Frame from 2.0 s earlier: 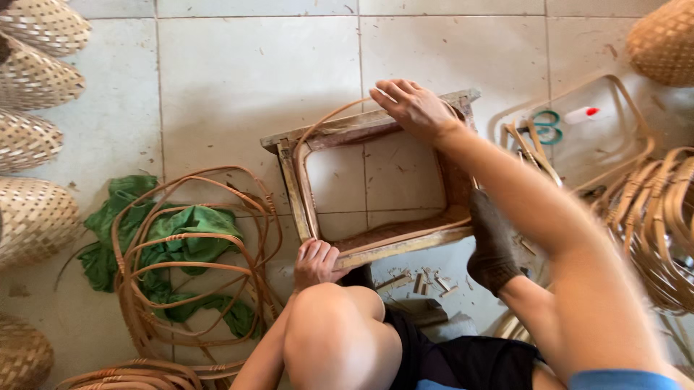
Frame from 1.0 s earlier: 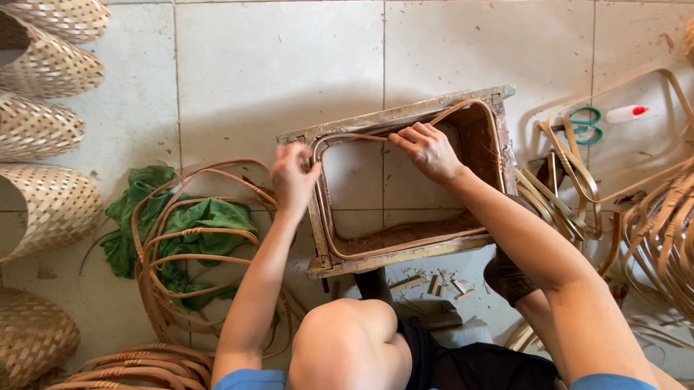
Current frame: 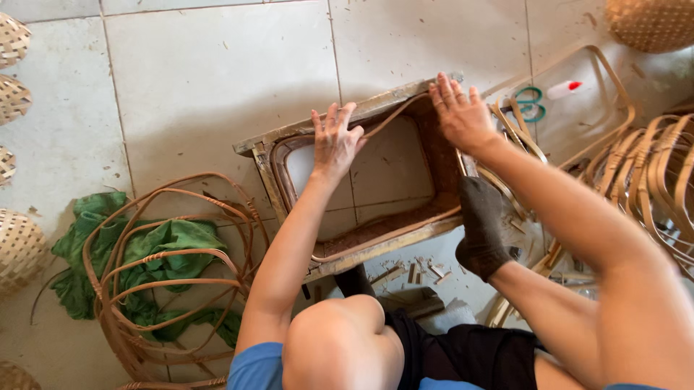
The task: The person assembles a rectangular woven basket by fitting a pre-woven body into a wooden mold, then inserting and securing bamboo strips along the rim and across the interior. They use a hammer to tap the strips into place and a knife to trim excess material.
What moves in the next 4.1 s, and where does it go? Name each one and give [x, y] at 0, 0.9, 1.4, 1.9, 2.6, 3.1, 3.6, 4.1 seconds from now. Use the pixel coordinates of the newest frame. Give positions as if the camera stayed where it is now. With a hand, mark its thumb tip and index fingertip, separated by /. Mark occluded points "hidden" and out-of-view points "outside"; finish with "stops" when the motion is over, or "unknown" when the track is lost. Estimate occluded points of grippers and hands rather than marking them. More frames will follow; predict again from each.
left hand: [365, 139]/[355, 137] [372, 142]/[355, 107] [380, 134]/[352, 117] [374, 132]/[351, 117] [382, 269]/[376, 246] [392, 260]/[381, 238] [283, 156]/[274, 145] [277, 156]/[276, 149]
right hand: [447, 118]/[428, 84] [391, 280]/[359, 245] [339, 291]/[313, 266] [367, 261]/[371, 253] [391, 223]/[374, 199] [335, 137]/[338, 111] [354, 135]/[353, 126] [350, 138]/[353, 131]

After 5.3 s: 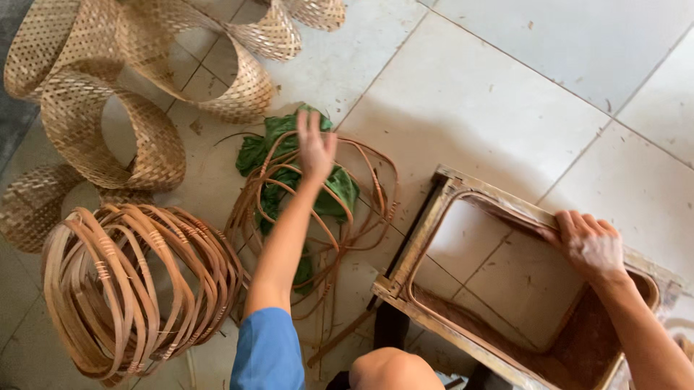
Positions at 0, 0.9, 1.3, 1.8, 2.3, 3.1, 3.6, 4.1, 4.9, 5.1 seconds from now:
reddish-brown rattan rim hoop: [526, 298] [513, 288] stops
woven bamboo basket body: [195, 63] [195, 85] outside [536, 287] [533, 264] [556, 257] [451, 247] [512, 289] [485, 277] [483, 278]
left hand: [332, 126]/[310, 101] [232, 109]/[230, 108] [296, 116]/[276, 105] [378, 205]/[417, 207] [474, 253]/[496, 246] [517, 229]/[537, 218] [297, 197]/[313, 158] [406, 246]/[412, 204] [431, 227]/[411, 209] [440, 227]/[413, 211]
right hand: [541, 233]/[561, 221] [603, 268]/[610, 245] [646, 296]/[659, 279] [660, 316]/outside [552, 244]/[548, 239] [554, 249]/[548, 237] [475, 259]/[466, 243] [531, 299]/[518, 273] [485, 272]/[486, 274] [473, 270]/[474, 272]

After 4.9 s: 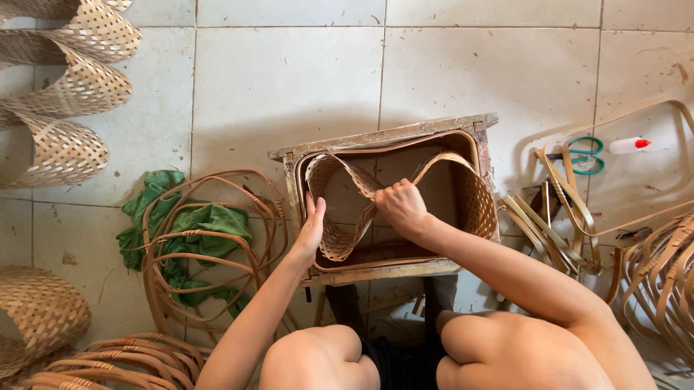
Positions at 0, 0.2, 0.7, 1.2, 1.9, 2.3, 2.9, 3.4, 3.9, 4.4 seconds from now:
left hand: [321, 199]/[307, 195] [326, 194]/[309, 195] [368, 204]/[366, 191] [374, 204]/[374, 198] [386, 207]/[376, 180] [325, 176]/[310, 137] [311, 168]/[300, 146] [343, 295]/[312, 271] [413, 289]/[409, 243] [410, 256]/[407, 231]
right hand: [391, 202]/[392, 203] [383, 207]/[385, 208] [383, 200]/[385, 201] [488, 219]/[496, 192] [471, 210]/[474, 197] [447, 211]/[458, 196] [378, 170]/[370, 164] [430, 201]/[420, 187] [460, 154]/[467, 111] [445, 167]/[447, 133]

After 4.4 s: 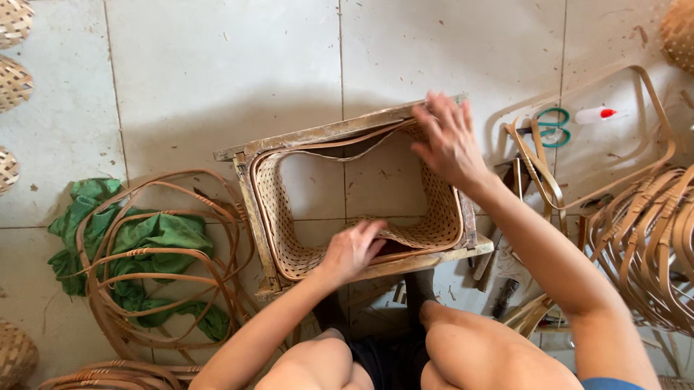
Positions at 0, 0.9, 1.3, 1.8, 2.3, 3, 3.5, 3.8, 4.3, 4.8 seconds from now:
left hand: [386, 245]/[381, 219] [372, 153]/[352, 113] [370, 149]/[353, 119] [367, 150]/[347, 124] [385, 282]/[383, 236] [385, 282]/[389, 251] [384, 282]/[386, 256] [380, 282]/[382, 259] [378, 285]/[380, 261] [342, 191]/[338, 170]
right hand: [416, 149]/[416, 113] [374, 140]/[370, 133] [370, 138]/[367, 133] [338, 170]/[336, 165] [364, 236]/[353, 229] [374, 244]/[361, 239] [380, 260]/[361, 246] [359, 222]/[354, 215] [363, 255]/[351, 246] [388, 184]/[375, 169]

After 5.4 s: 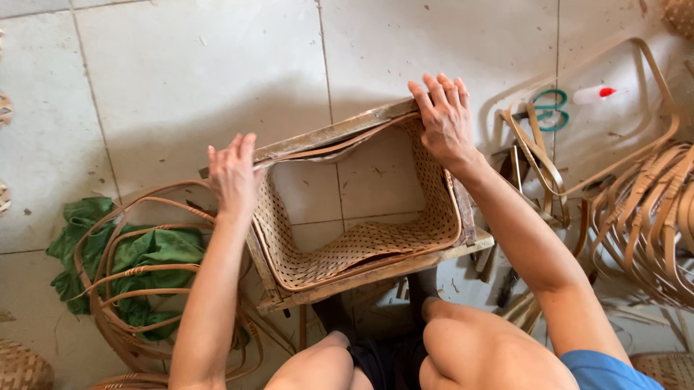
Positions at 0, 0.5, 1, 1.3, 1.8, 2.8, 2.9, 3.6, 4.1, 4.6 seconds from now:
pale rectangular bamboo hoop: [591, 116] [591, 116] [591, 116] [591, 116] [591, 116] [589, 124] [590, 119] [383, 134] [371, 196] [375, 195]
left hand: [263, 171]/[250, 133] [374, 276]/[384, 253] [358, 151]/[333, 120] [354, 149]/[330, 123] [351, 147]/[327, 127] unknown
right hand: [435, 119]/[415, 83] [365, 248]/[357, 233] [334, 183]/[334, 178] [329, 167]/[326, 162] [324, 162]/[321, 154] [515, 156]/[524, 149] [523, 152]/[530, 149] [560, 171]/[533, 151] [395, 140]/[394, 135] [389, 138]/[392, 135]

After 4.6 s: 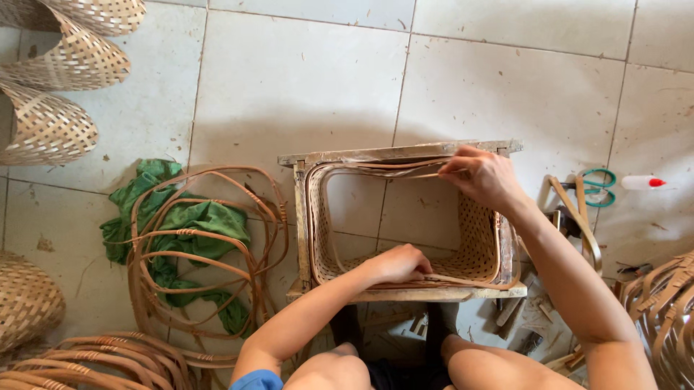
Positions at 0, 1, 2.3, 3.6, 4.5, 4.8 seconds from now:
pale rectangular bamboo hoop: [412, 225] [404, 216] [395, 217] [390, 224] [397, 216] [396, 218]
left hand: [421, 279]/[429, 273] [399, 273]/[403, 268] [359, 192]/[372, 176] [366, 200]/[375, 192] [341, 263]/[339, 255] [340, 264]/[336, 260]
right hand: [440, 175]/[443, 174] [461, 160]/[478, 160] [483, 223]/[476, 213] [392, 264]/[396, 269] [389, 253]/[389, 249] [392, 249]/[390, 245]

